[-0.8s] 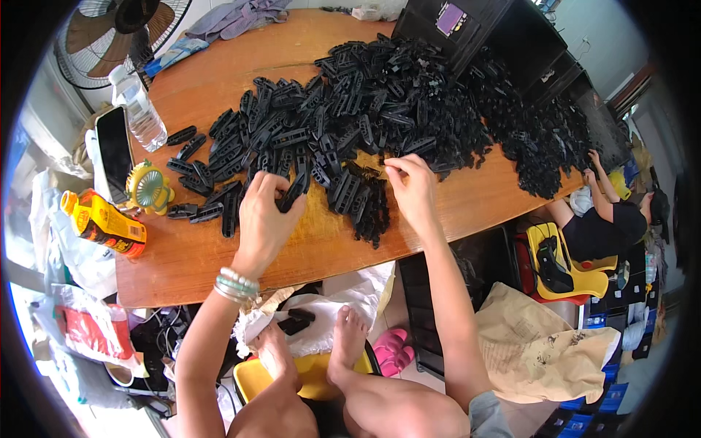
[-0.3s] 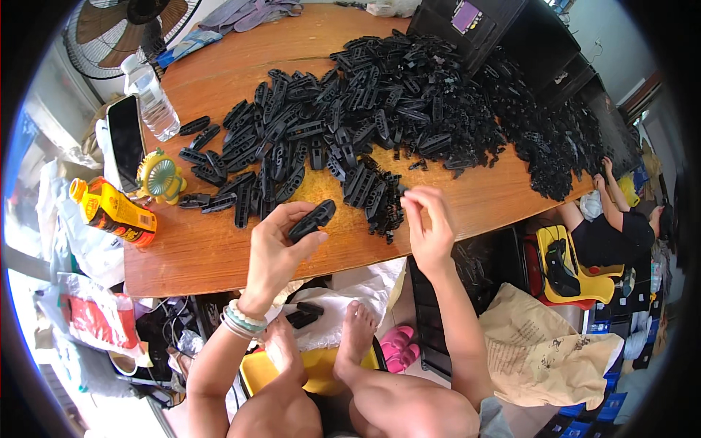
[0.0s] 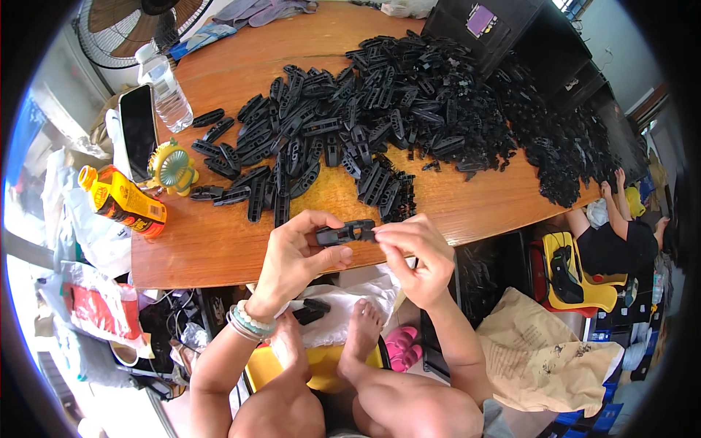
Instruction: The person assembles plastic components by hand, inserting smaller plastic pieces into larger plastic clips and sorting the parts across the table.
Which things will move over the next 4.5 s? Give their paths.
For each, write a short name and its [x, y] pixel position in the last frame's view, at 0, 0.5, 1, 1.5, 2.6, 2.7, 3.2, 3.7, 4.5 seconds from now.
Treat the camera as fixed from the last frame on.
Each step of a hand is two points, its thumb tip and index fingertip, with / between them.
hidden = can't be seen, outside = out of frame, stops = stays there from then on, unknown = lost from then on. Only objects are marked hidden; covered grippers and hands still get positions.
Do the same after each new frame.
black plastic clip: [345, 232] [343, 242] [352, 293] hidden hidden hidden hidden hidden hidden
black plastic clip: hidden hidden hidden [376, 181] [364, 242] [362, 246] [354, 245] [397, 251] [443, 254]
left hand: [345, 247]/[338, 225] [344, 250]/[341, 234] [385, 222]/[378, 208] [363, 186]/[353, 187] [360, 254]/[352, 230] [359, 257]/[351, 229] [356, 250]/[350, 237] [400, 252]/[396, 242] [383, 247]/[383, 233]
right hand: [387, 238]/[386, 229] [359, 255]/[358, 233] [381, 293]/[380, 288] [429, 163]/[427, 155] [388, 238]/[387, 225] [383, 242]/[382, 230] [381, 249]/[380, 238] [413, 260]/[407, 247] [454, 254]/[443, 256]

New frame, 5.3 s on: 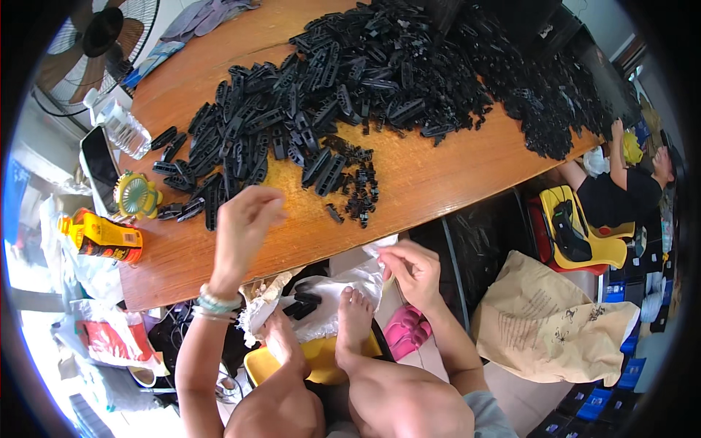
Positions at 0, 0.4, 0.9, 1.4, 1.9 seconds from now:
black plastic clip: [330, 175] [324, 171] [314, 225] [306, 238] [298, 250]
small black plastic insert: [334, 214] [326, 215] [334, 221] [322, 233] [314, 249]
left hand: [277, 198]/[280, 193] [320, 179]/[311, 180] [297, 223]/[304, 216] [311, 256]/[306, 227] [302, 259]/[303, 235]
right hand: [377, 260]/[373, 249] [335, 220]/[336, 210] [345, 224]/[339, 215] [334, 240]/[335, 230] [333, 247]/[335, 236]

